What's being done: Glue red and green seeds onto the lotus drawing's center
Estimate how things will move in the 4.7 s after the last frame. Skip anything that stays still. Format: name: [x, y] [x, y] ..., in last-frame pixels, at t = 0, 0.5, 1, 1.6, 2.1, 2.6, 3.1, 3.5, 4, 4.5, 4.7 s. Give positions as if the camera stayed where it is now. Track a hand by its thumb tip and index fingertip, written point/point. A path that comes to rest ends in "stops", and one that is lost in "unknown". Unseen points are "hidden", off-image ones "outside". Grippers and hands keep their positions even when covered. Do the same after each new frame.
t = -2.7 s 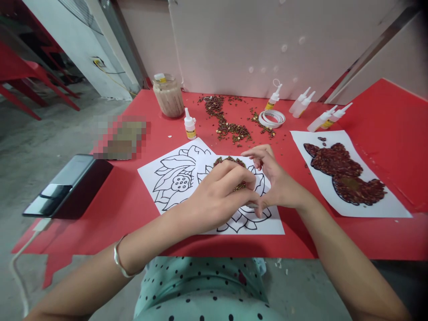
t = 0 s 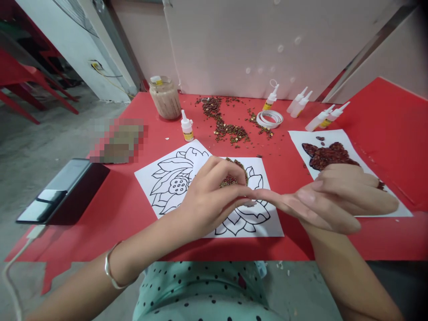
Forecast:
left hand: [254, 198]/[258, 198] [249, 190]/[249, 190] [249, 189]/[248, 190] [243, 186]/[239, 195] [244, 184]/[238, 189] [244, 185]/[239, 184] [241, 182]/[240, 181] [239, 182]/[241, 183] [222, 166]/[224, 166] [200, 163]/[194, 159] [195, 154]/[186, 155]

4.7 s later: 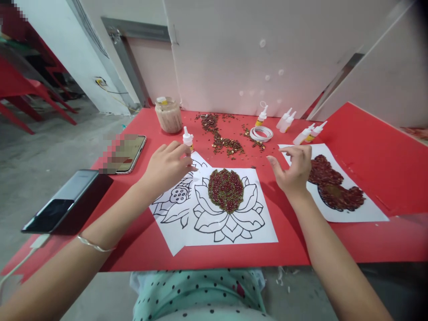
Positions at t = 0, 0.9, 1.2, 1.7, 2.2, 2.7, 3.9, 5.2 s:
left hand: [196, 165]/[187, 167] [185, 163]/[180, 167] [188, 164]/[182, 171] [191, 165]/[184, 171] [190, 167]/[181, 173] [193, 168]/[183, 173] [195, 170]/[184, 175] [199, 176]/[192, 172]
right hand: [268, 158]/[278, 150] [261, 156]/[260, 155] [261, 156]/[260, 158] [261, 157]/[261, 158] [249, 174]/[247, 176] [248, 174]/[247, 176] [248, 174]/[247, 176] [267, 161]/[265, 161]

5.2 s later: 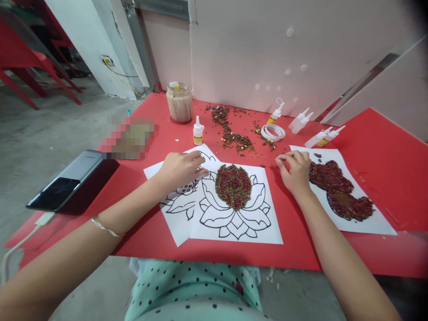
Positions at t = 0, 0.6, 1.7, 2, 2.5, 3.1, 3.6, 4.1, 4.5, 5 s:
left hand: [207, 168]/[200, 164] [201, 160]/[197, 163] [201, 161]/[193, 168] [201, 161]/[192, 169] [207, 165]/[195, 168] [198, 161]/[199, 164] [203, 162]/[199, 166] [206, 160]/[195, 168] [196, 160]/[205, 147] [211, 176]/[214, 179]
right hand: [277, 160]/[275, 161] [276, 150]/[274, 150] [257, 173]/[256, 174] [255, 174]/[254, 176] [254, 172]/[252, 175] [256, 173]/[254, 175] [269, 166]/[266, 166] [272, 152]/[269, 149] [264, 146]/[263, 143] [263, 147]/[262, 148]

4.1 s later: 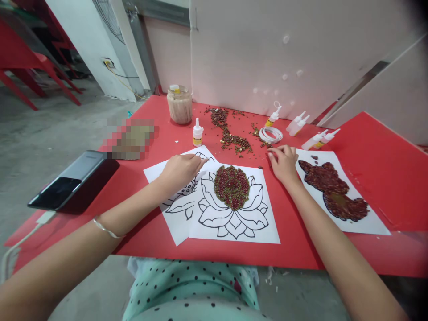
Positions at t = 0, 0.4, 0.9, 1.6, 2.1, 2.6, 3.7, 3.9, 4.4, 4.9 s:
left hand: [205, 161]/[194, 169] [195, 161]/[204, 148] [210, 176]/[213, 179] [207, 185]/[196, 190] [211, 171]/[210, 177] [209, 167]/[205, 169] [220, 192]/[206, 193] [219, 190]/[206, 192] [217, 190]/[206, 197] [218, 194]/[210, 199]
right hand: [270, 154]/[267, 151] [263, 148]/[261, 145] [261, 149]/[260, 150] [264, 164]/[262, 164] [253, 178]/[251, 179] [257, 175]/[254, 176] [225, 194]/[220, 194] [224, 197]/[218, 202] [221, 197]/[223, 202] [223, 197]/[228, 205]

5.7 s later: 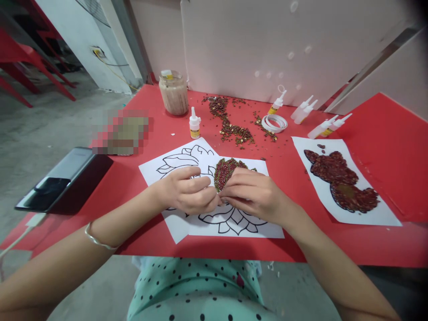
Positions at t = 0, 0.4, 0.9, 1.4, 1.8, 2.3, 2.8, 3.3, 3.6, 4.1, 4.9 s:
right hand: [225, 200]/[221, 202] [228, 189]/[228, 196] [225, 195]/[221, 196] [220, 195]/[225, 201] [226, 190]/[225, 194] [220, 194]/[217, 199] [217, 192]/[218, 194] [223, 188]/[222, 192] [218, 193]/[218, 194] [226, 183]/[226, 189] [276, 153]/[272, 154]

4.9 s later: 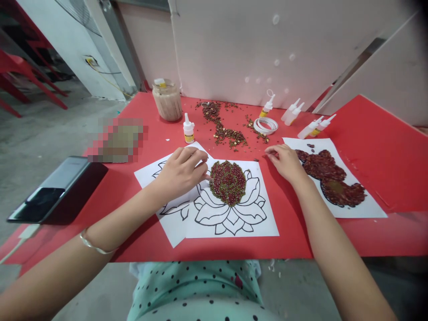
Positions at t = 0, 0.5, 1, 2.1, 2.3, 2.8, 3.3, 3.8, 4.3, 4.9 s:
left hand: [210, 171]/[201, 171] [206, 166]/[198, 166] [204, 167]/[196, 164] [198, 164]/[189, 161] [198, 163]/[188, 162] [198, 163]/[189, 162] [197, 164]/[190, 162] [198, 166]/[191, 163] [198, 166]/[191, 163] [196, 161]/[191, 166]
right hand: [268, 154]/[265, 155] [265, 153]/[264, 155] [268, 157]/[264, 160] [251, 168]/[249, 172] [253, 167]/[250, 172] [251, 170]/[250, 174] [250, 170]/[251, 173] [250, 170]/[251, 172] [257, 164]/[254, 166] [263, 144]/[259, 141]

